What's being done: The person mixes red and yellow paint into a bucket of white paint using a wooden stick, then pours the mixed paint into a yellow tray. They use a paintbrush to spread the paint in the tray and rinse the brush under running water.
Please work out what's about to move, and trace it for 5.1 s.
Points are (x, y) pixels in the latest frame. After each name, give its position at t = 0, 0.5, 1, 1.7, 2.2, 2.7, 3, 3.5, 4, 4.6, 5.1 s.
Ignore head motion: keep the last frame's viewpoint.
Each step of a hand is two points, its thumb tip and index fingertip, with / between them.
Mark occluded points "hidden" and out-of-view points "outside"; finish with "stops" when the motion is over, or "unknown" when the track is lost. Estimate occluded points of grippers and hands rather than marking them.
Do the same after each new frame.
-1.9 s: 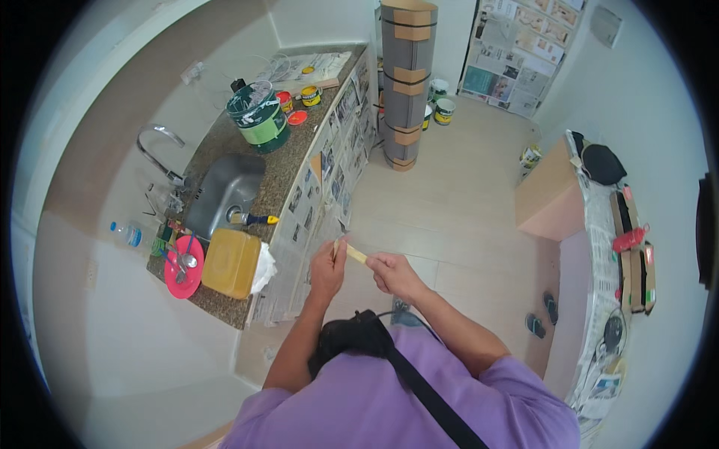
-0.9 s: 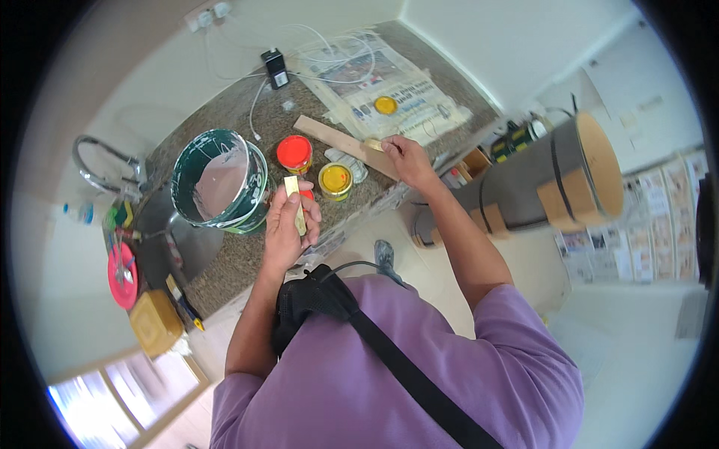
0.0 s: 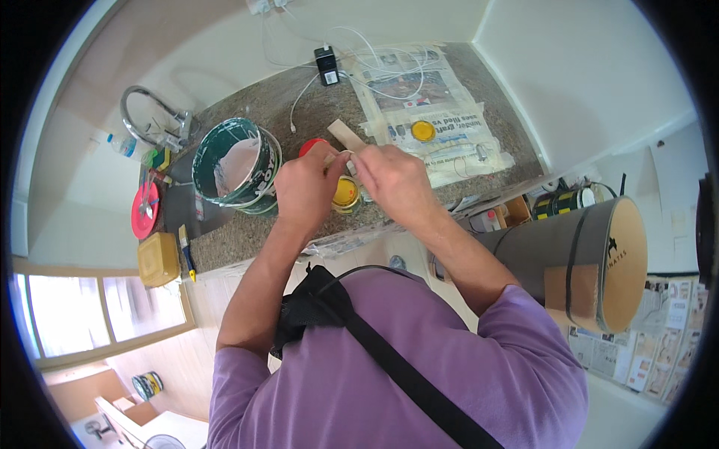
short wooden stick: (347, 156) (345, 176) (329, 187) (387, 109) stops
short wooden stick: (310, 185) (319, 187) (305, 196) (336, 175) (324, 168) (353, 160) (342, 171) (322, 167) (314, 153) (324, 148) (362, 133)
left hand: (344, 162)/(333, 158) (335, 187)/(337, 180) (320, 195)/(327, 185) (346, 167)/(343, 152) (298, 151)/(310, 134) (342, 179)/(352, 156) (330, 173)/(331, 148) (304, 173)/(301, 153) (285, 165)/(291, 149) (308, 160)/(300, 144) (327, 183)/(288, 158)
right hand: (359, 162)/(365, 157) (356, 183)/(355, 173) (347, 190)/(345, 181) (399, 102)/(397, 99) (348, 164)/(344, 169) (351, 169)/(351, 170) (356, 172)/(346, 181) (341, 165)/(334, 158) (335, 150)/(331, 150) (336, 141)/(331, 137) (377, 124)/(369, 128)

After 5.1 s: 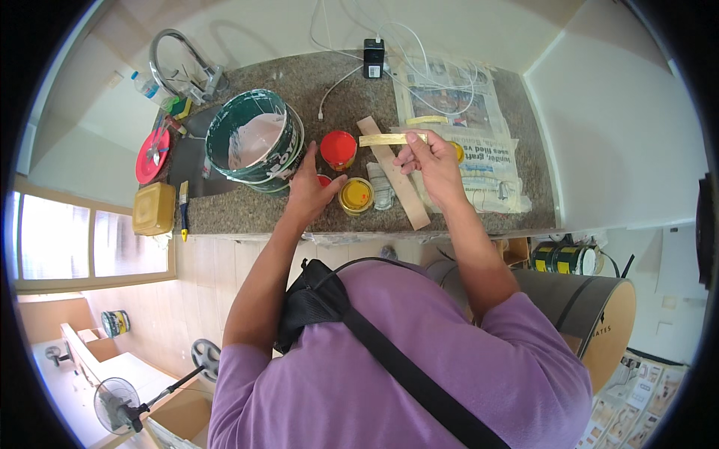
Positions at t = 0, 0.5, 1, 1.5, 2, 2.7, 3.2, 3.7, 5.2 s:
short wooden stick: (392, 139) (410, 141) (434, 120) (315, 54) (217, 89) (241, 92) (256, 106) (261, 124) (244, 113)
small can of red paint: (338, 149) (338, 150) (350, 129) (259, 124) (190, 135) (190, 142) (181, 146) (185, 140) (202, 138)
left hand: (342, 178)/(309, 142) (350, 170)/(317, 129) (368, 147)/(338, 114) (291, 145)/(255, 106) (216, 151)/(193, 116) (217, 156)/(190, 127) (212, 164)/(181, 138) (215, 162)/(187, 133) (229, 162)/(201, 128)
right hand: (410, 135)/(400, 135) (427, 138)/(419, 138) (455, 116)/(448, 126) (334, 34)/(339, 49) (214, 77)/(239, 78) (249, 72)/(259, 86) (266, 111)/(266, 101) (272, 129)/(271, 118) (250, 92)/(249, 102)

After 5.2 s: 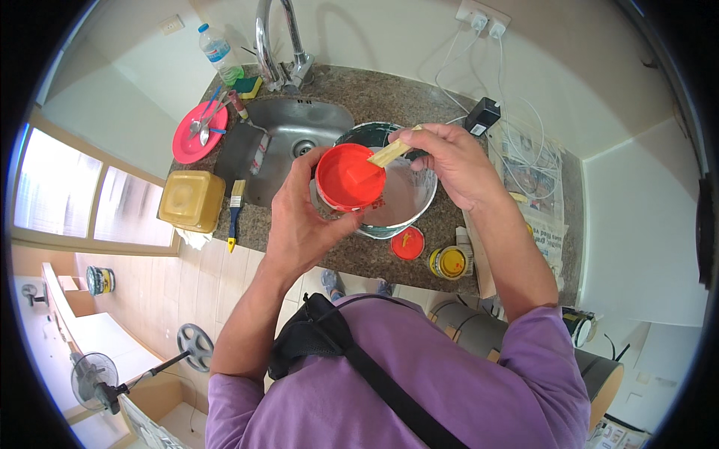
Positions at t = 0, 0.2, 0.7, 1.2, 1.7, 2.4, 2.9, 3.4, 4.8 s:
short wooden stick: (388, 154) (402, 140) (414, 169) (411, 173) (406, 175) (382, 215) (411, 177) (526, 208) (515, 231)
small can of red paint: (349, 178) (334, 174) (319, 171) (322, 172) (319, 174) (333, 170) (338, 181) (464, 213) (445, 206)
left hand: (360, 210)/(329, 151) (351, 203)/(315, 146) (341, 201)/(301, 148) (343, 201)/(303, 147) (341, 204)/(303, 150) (352, 202)/(320, 146) (357, 210)/(330, 150) (467, 243)/(449, 175) (427, 284)/(419, 244)
right hand: (407, 134)/(394, 140) (423, 123)/(409, 128) (429, 181)/(435, 172) (424, 188)/(428, 178) (425, 185)/(428, 175) (402, 237)/(393, 224) (449, 186)/(434, 188) (541, 213)/(530, 211) (527, 236)/(522, 240)

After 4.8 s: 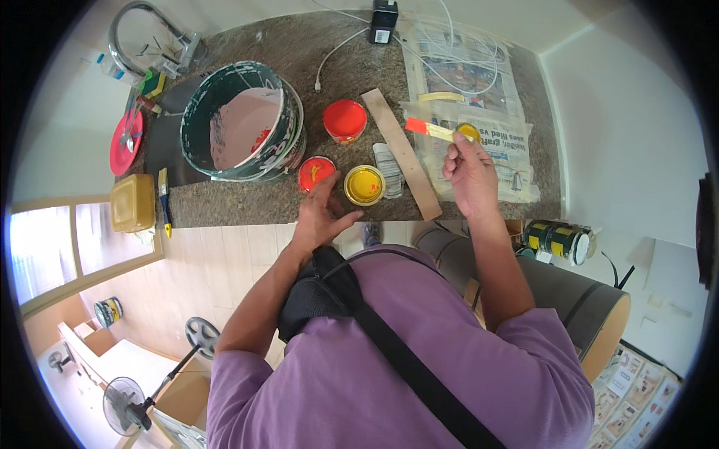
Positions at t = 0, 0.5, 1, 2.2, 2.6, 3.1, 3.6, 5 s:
short wooden stick: (442, 97) (442, 97) (442, 97) (157, 137) (169, 139) (168, 106) (241, 100) (170, 115)
short wooden stick: (435, 131) (388, 157) (342, 179) stops
small can of yellow paint: (364, 186) (350, 201) (254, 221) (173, 190) (168, 179) (161, 170) (160, 161) (180, 154)
left hand: (357, 216)/(338, 175) (357, 222)/(340, 183) (277, 236)/(255, 212) (207, 204)/(170, 174) (199, 190)/(156, 166) (194, 182)/(156, 155) (191, 185)/(158, 156) (208, 175)/(169, 141)
right hand: (462, 137)/(457, 143) (410, 163)/(406, 163) (364, 176)/(373, 162) (161, 123)/(172, 107) (165, 138)/(179, 130) (175, 82)/(189, 88) (272, 102)/(258, 90) (181, 106)/(183, 92)

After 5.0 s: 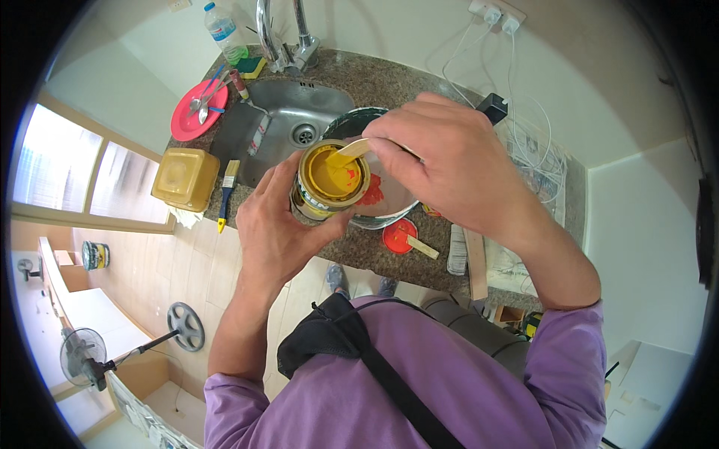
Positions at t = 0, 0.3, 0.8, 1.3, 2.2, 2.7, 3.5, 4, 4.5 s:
short wooden stick: (366, 146) (370, 147) (411, 114) (401, 163) (366, 188) (395, 193) (492, 239) (537, 248) (518, 241)
small can of yellow paint: (331, 180) (332, 181) (316, 183) (316, 180) (325, 180) (322, 190) (379, 258) (466, 248) (514, 200)
left hand: (337, 209)/(305, 153) (343, 213)/(307, 154) (332, 215)/(291, 160) (333, 214)/(294, 160) (343, 214)/(309, 162) (342, 219)/(306, 163) (382, 291)/(369, 223) (465, 273)/(462, 233) (515, 219)/(507, 190)
right hand: (384, 146)/(380, 128) (362, 147)/(370, 157) (419, 107)/(413, 113) (415, 182)/(407, 161) (394, 213)/(379, 186) (419, 217)/(411, 191) (507, 246)/(497, 247) (542, 257)/(539, 254) (524, 248)/(527, 243)

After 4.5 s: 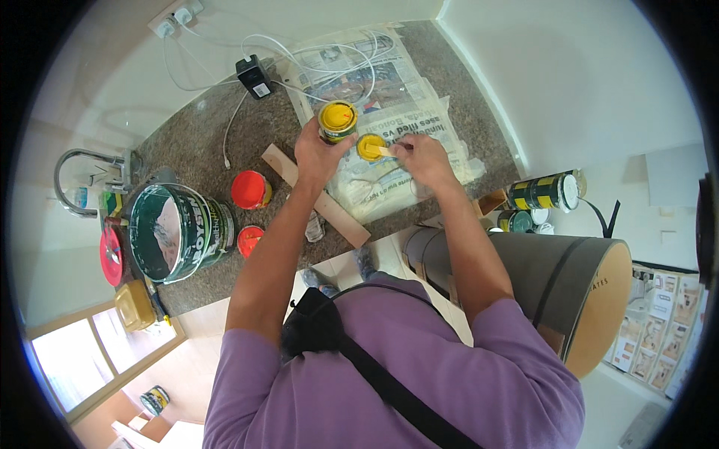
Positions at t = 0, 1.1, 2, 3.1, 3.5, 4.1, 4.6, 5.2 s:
long plywood strip: (321, 200) (321, 200) (306, 166) (80, 244) (145, 241) (148, 232) (154, 230) (147, 225)
left hand: (353, 137)/(327, 118) (361, 130)/(332, 108) (194, 289)/(197, 281) (121, 288)/(122, 281) (154, 288)/(144, 274) (152, 252)/(156, 230) stops
right hand: (394, 153)/(400, 144) (409, 144)/(409, 135) (345, 209)/(341, 172) (45, 227)/(64, 192) (148, 254)/(146, 234) (151, 240)/(158, 229) (155, 237)/(164, 221) (147, 233)/(156, 217)

